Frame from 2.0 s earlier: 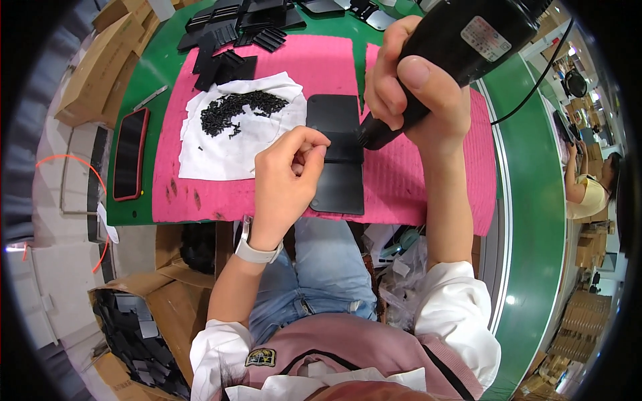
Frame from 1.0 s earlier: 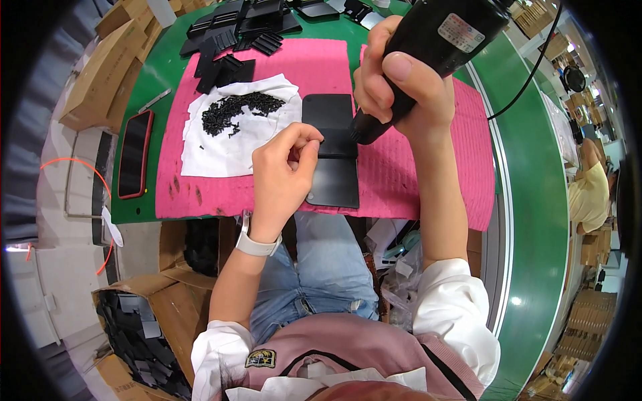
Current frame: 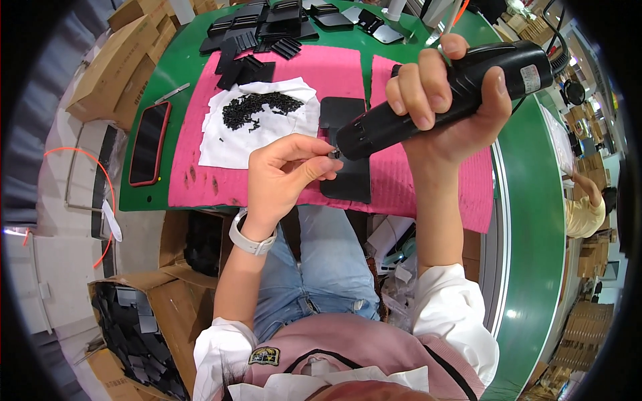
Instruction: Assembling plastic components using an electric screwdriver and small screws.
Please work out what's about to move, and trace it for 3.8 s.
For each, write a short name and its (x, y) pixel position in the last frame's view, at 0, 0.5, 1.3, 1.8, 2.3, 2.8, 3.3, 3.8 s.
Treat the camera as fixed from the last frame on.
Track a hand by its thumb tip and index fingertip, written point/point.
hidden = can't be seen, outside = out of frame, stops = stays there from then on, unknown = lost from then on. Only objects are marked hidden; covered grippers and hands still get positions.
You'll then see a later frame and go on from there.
black electric screwdriver: (446, 95) (422, 69) (338, 41) (393, 82) (467, 105) (455, 114) stops
black hinged plastic stand: (345, 150) (345, 150) (344, 153) (346, 153) (194, 277) hidden hidden hidden
black hinged plastic stand: hidden hidden hidden hidden hidden hidden (292, 12) (243, 50)
left hand: (329, 156)/(326, 149) (324, 137)/(314, 116) (331, 143)/(321, 139) (343, 141)/(324, 127) (220, 293)/(212, 300) (232, 364)/(235, 364) (164, 273)/(164, 270) (179, 187)/(183, 164)
right hand: (504, 77)/(460, 45) (469, 49)/(415, 29) (344, 61)/(341, 56) (418, 60)/(395, 53) (456, 88)/(467, 88) (415, 88)/(428, 64) (305, 29)/(294, 6) (295, 71)/(262, 52)

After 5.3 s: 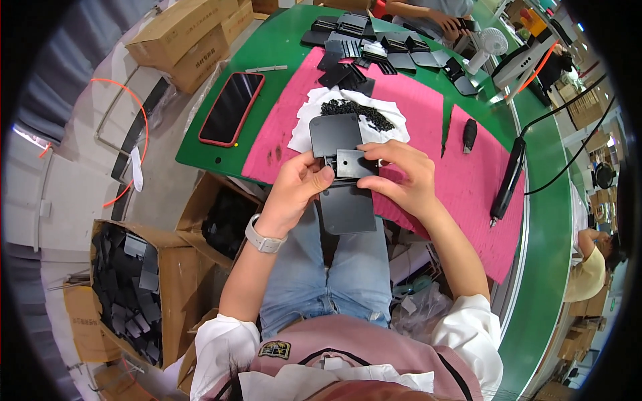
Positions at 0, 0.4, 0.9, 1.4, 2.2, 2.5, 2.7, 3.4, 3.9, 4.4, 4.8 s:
black electric screwdriver: (509, 180) (509, 180) (509, 180) (505, 177) (549, 179) (543, 180) (540, 186) (534, 202) (531, 149) (518, 130) (519, 131)
black hinged plastic stand: (342, 173) (351, 178) (408, 171) stops
small black plastic cover plate: (356, 163) (356, 168) (413, 167) stops
left hand: (334, 171)/(339, 154) (349, 169)/(353, 162) (349, 109)/(344, 105) (351, 101)/(346, 102) (403, 156)/(409, 159) (403, 161)/(405, 167) (408, 165)/(407, 174) (410, 171)/(408, 181) (398, 141)/(381, 133) (398, 159)/(386, 153) (397, 160)/(384, 154)
right hand: (361, 185)/(371, 164) (361, 194)/(366, 171) (446, 169)/(454, 154) (500, 157)/(511, 169) (574, 183)/(575, 131) (564, 179)/(568, 135) (561, 187)/(566, 145) (557, 212)/(563, 165) (504, 130)/(507, 111) (469, 118)/(472, 104) (473, 120)/(474, 104)

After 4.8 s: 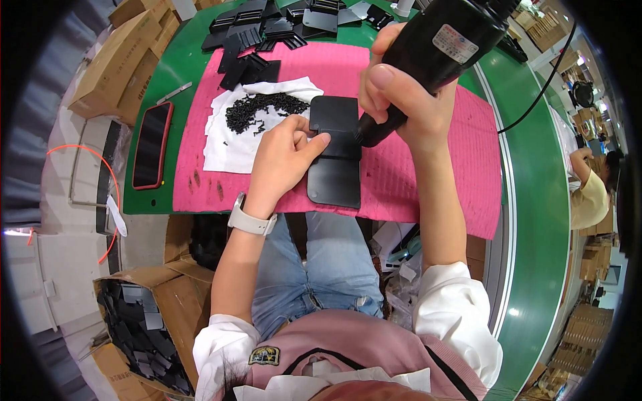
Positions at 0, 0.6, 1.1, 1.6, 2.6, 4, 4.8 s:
black electric screwdriver: (426, 60) (418, 71) (411, 117) (424, 120) (393, 59) (455, 130) (455, 130)
black hinged plastic stand: (334, 151) (334, 150) (327, 161) (327, 161) (335, 152) (329, 165) (212, 275)
small black plastic cover plate: (340, 145) (340, 145) (340, 145) (340, 145) (340, 145) (332, 160) hidden
left hand: (324, 140)/(310, 138) (324, 139)/(308, 137) (263, 131)/(311, 131) (289, 169)/(303, 169) (321, 141)/(319, 133) (313, 187)/(301, 164) (207, 279)/(204, 274)
right hand: (373, 69)/(374, 47) (362, 86)/(371, 62) (464, 111)/(417, 57) (494, 111)/(448, 51) (345, 52)/(343, 35) (422, 140)/(430, 96) (260, 269)/(251, 252)

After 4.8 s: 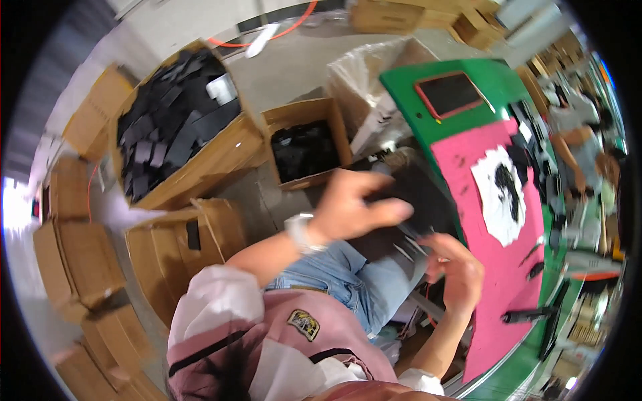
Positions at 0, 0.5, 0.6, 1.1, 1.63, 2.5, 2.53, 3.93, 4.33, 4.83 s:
black electric screwdriver: (529, 315) (529, 315) (529, 315) (529, 315) (529, 315) (529, 315) (529, 315) (524, 314) (550, 295) (597, 291)
black hinged plastic stand: (406, 216) (196, 246) (197, 241) hidden hidden hidden hidden hidden hidden hidden
black hinged plastic stand: hidden hidden hidden (547, 178) (543, 187) (472, 180) (473, 183) (504, 258) stops
small black plastic cover plate: hidden hidden hidden hidden hidden (527, 163) (526, 176) (509, 259) stops
left hand: (383, 205)/(370, 193) (183, 238)/(187, 245) (191, 227)/(194, 232) (245, 150)/(245, 146) (511, 187)/(509, 173) (478, 174)/(483, 164) (479, 176)/(484, 167) (511, 180)/(511, 176) (515, 221)/(516, 220) (518, 254)/(522, 250)
right hand: (464, 267)/(440, 242) (478, 215)/(478, 206) (507, 180)/(513, 168) (538, 178)/(553, 182) (529, 213)/(541, 203) (519, 179)/(525, 162) (517, 190)/(527, 173) (539, 311)/(538, 326) (562, 292)/(557, 274) (598, 321)/(611, 281)

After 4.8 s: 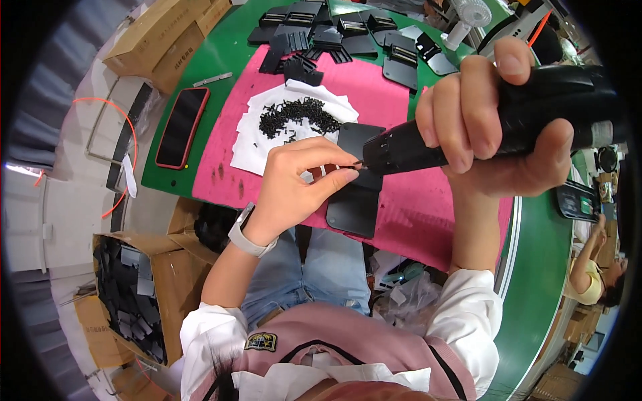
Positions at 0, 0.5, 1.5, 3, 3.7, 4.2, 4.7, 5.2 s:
black electric screwdriver: (487, 125) (442, 102) (466, 138) (458, 132) (452, 153) (449, 135) (417, 115) (407, 115)
left hand: (349, 173)/(352, 162) (346, 180)/(345, 170) (344, 181)/(346, 175) (345, 182)/(348, 176) (346, 201)/(348, 188) (350, 190)/(340, 156) (347, 174)/(340, 159) (347, 174)/(340, 160)
right hand: (584, 154)/(522, 41) (484, 89)/(405, 49) (478, 153)/(448, 109) (439, 154)/(425, 122) (538, 155)/(484, 105) (504, 107)/(460, 79) (383, 134)/(378, 104) (362, 138)/(368, 114)

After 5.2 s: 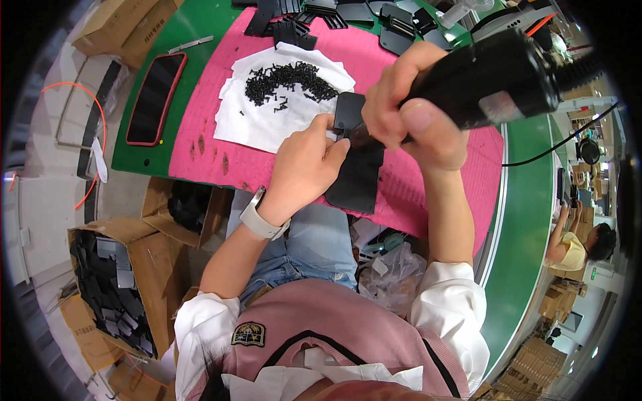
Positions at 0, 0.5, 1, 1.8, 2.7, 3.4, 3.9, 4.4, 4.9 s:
black electric screwdriver: (451, 92) (473, 121) (475, 138) (475, 138) (475, 138) (475, 138) (475, 138) (475, 138) (470, 131)
black hinged plastic stand: (355, 153) (359, 153) (302, 187) (193, 354) hidden hidden hidden hidden hidden
black hinged plastic stand: (397, 30) (397, 30) (397, 30) (392, 28) (185, 141) (223, 136) (262, 148) (359, 139) (358, 142)
small black plastic cover plate: hidden hidden hidden hidden hidden (254, 86) (274, 140) (364, 131) (364, 136)
left hand: (342, 145)/(334, 130) (353, 182)/(338, 128) (295, 198)/(211, 143) (177, 348)/(185, 352) (196, 137)/(185, 97) (207, 129)/(215, 104) (247, 138)/(258, 113) (287, 76)/(279, 64) (288, 70)/(284, 64)
right hand: (401, 110)/(395, 83) (470, 108)/(474, 107) (329, 220)/(337, 183) (379, 27)/(396, 16) (233, 180)/(217, 111) (256, 78)/(245, 60) (287, 159)/(279, 137) (367, 150)/(375, 132) (472, 113)/(494, 124)

